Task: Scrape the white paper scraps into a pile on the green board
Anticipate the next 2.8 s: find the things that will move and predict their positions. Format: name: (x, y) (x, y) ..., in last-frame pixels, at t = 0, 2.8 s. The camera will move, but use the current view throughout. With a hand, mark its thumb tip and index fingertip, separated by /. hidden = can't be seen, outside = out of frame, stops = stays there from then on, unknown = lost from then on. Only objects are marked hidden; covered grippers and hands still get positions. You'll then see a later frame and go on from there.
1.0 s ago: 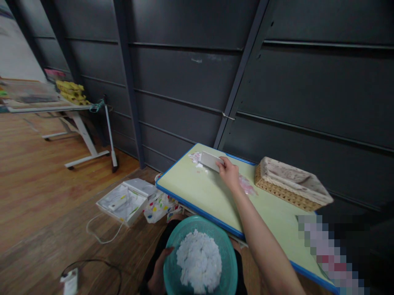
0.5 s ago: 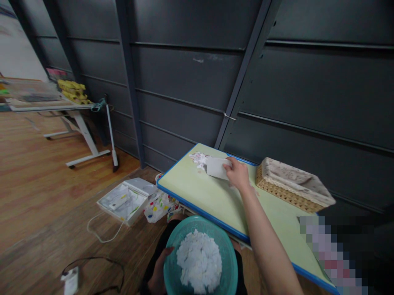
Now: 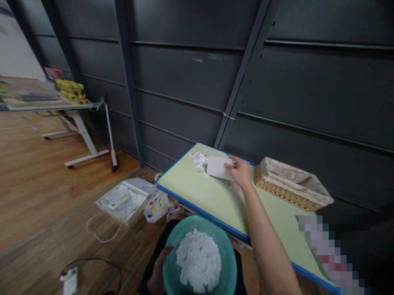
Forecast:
white plastic scraper: (220, 168) (207, 173)
teal bowl of paper scraps: (199, 259) (189, 248)
left hand: (175, 248)/(183, 246) (164, 231)/(170, 223)
right hand: (227, 164)/(226, 160) (216, 184)/(210, 177)

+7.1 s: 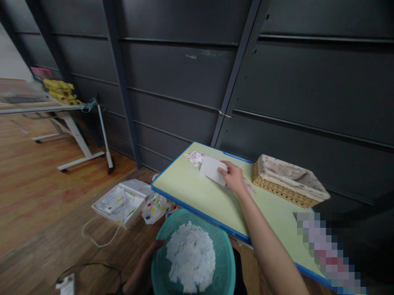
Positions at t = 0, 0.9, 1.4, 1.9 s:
white plastic scraper: (213, 170) (218, 169) (219, 169) (225, 169)
right hand: (220, 168)/(219, 163) (226, 168)/(224, 161) (227, 169)/(225, 162) (232, 168)/(230, 160)

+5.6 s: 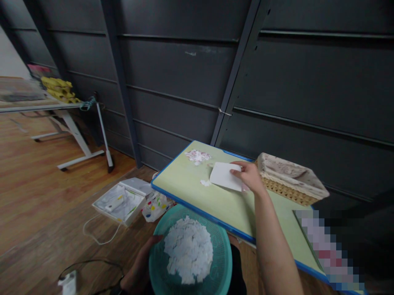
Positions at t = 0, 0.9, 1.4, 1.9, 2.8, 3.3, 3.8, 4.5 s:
white plastic scraper: (226, 176) (222, 177) (220, 176) (224, 178) (213, 184) (210, 190) (215, 187) (218, 178)
right hand: (233, 171)/(230, 166) (228, 173)/(225, 167) (226, 172)/(224, 166) (230, 172)/(227, 167) (219, 182)/(218, 178) (216, 189)/(217, 187) (221, 185)/(223, 184) (223, 174)/(224, 171)

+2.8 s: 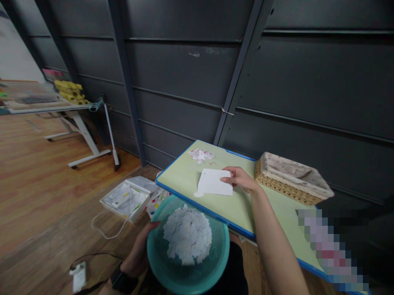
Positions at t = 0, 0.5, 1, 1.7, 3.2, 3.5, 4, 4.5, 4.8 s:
white plastic scraper: (215, 182) (212, 188) (217, 184) (220, 176) (224, 161) (222, 161) (208, 159) (210, 159) (214, 160)
teal bowl of paper scraps: (188, 243) (189, 244) (189, 245) (189, 244) (198, 253) (203, 255) stops
left hand: (164, 224)/(166, 225) (162, 223)/(166, 224) (163, 223)/(168, 222) (163, 223)/(165, 223) (174, 241)/(178, 239) (178, 248)/(184, 248) (178, 249)/(190, 247) (177, 248)/(188, 246) (177, 249)/(191, 248)
right hand: (221, 180)/(220, 176) (218, 187)/(219, 185) (223, 183)/(225, 182) (225, 173)/(226, 169) (231, 161)/(231, 162) (228, 162)/(228, 160) (215, 159)/(215, 160) (218, 157)/(218, 159) (220, 158)/(221, 161)

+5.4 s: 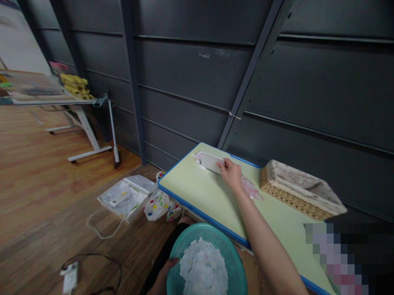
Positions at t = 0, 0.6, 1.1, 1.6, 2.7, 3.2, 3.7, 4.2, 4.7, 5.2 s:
white plastic scraper: (212, 163) (221, 165) (225, 170) (221, 175) (220, 164) (218, 166) (217, 167) (223, 171) (225, 176) (221, 186)
teal bowl of paper scraps: (206, 266) (205, 267) (199, 257) (191, 250) (191, 252) stops
small pile of white paper scraps: (198, 157) (203, 158) (203, 158) (203, 158) (203, 158) (203, 159) (203, 159) (209, 160) stops
left hand: (176, 259)/(192, 260) (177, 259)/(191, 260) (170, 246)/(181, 243) (165, 232)/(172, 229) (166, 231)/(170, 229) (167, 232)/(171, 230) (166, 231)/(170, 230) (166, 231)/(166, 234) (166, 231)/(169, 234) (166, 231)/(170, 232)
right hand: (219, 163)/(219, 164) (228, 163)/(230, 168) (231, 166)/(232, 169) (228, 171)/(232, 175) (227, 164)/(226, 167) (226, 166)/(226, 166) (225, 166)/(225, 167) (229, 166)/(229, 169) (230, 170)/(231, 172) (223, 179)/(227, 180)

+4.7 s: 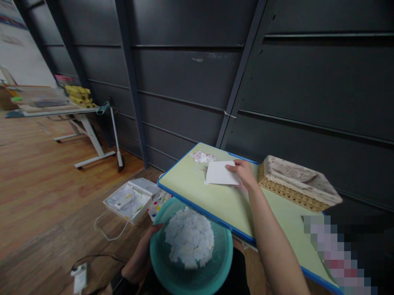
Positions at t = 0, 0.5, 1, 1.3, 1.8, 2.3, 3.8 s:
white plastic scraper: (222, 173) (217, 182) (215, 166) (228, 163) (226, 160) (212, 163) (181, 177)
right hand: (226, 167)/(228, 169) (219, 176)/(223, 176) (224, 165)/(225, 166) (235, 161)/(237, 165) (234, 160)/(233, 160) (219, 165)/(216, 164) (186, 190)/(179, 182)

